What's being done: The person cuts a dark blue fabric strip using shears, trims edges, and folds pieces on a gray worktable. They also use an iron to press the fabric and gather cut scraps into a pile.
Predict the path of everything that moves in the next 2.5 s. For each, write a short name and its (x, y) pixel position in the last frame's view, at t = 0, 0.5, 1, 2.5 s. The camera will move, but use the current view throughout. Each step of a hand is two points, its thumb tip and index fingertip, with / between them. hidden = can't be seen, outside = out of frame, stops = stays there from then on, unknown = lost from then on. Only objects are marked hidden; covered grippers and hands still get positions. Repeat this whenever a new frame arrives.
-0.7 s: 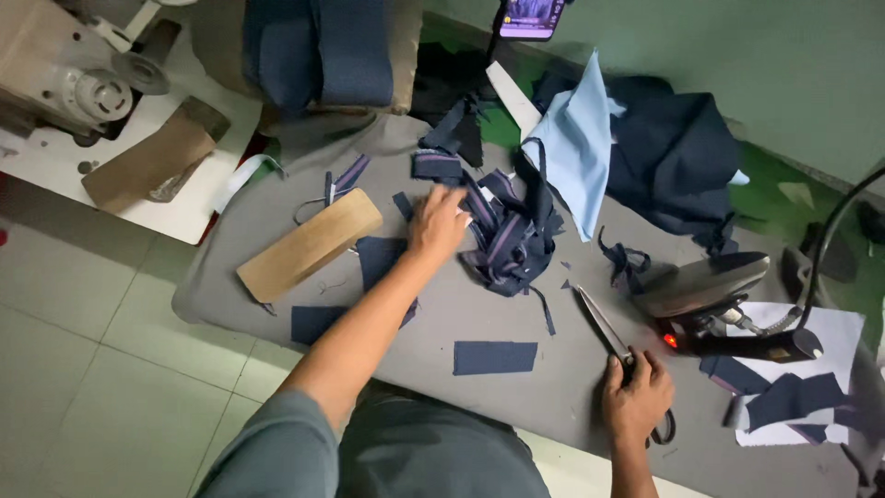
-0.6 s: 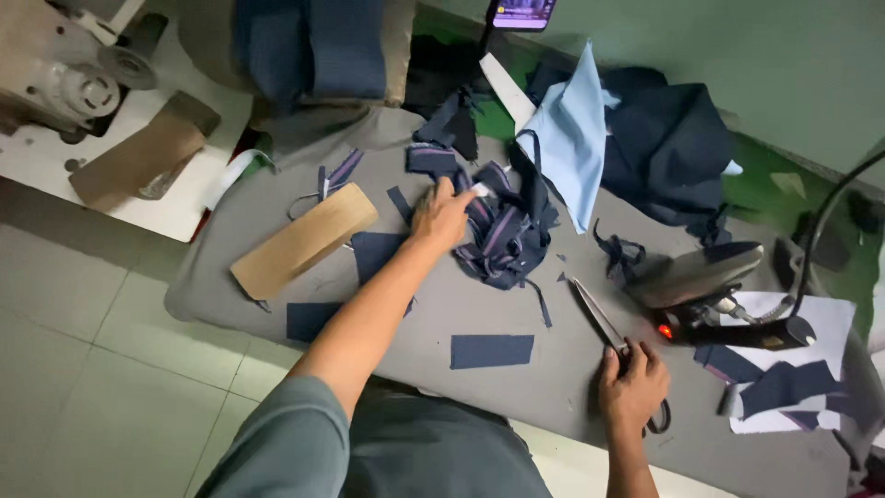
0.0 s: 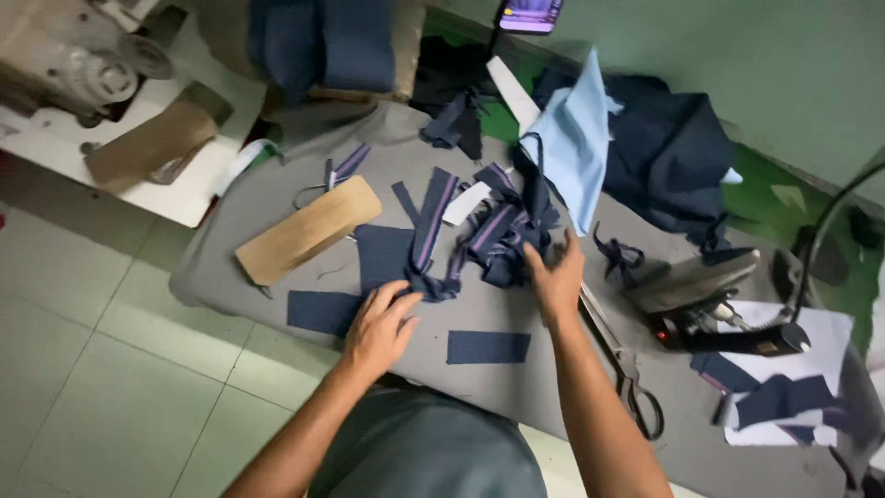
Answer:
tangled bunch of navy and purple-striped fabric scraps: (484, 235) (451, 236) (463, 240) (473, 259)
dark navy fabric scrap with long tails: (539, 228) (591, 228) (560, 315) (521, 211)
left hand: (411, 318)/(418, 296) (390, 324)/(375, 303) (421, 267)/(408, 264) (386, 270)/(373, 267)
right hand: (523, 249)/(567, 233) (621, 231)/(632, 222) (577, 340)/(581, 340) (465, 313)/(479, 282)

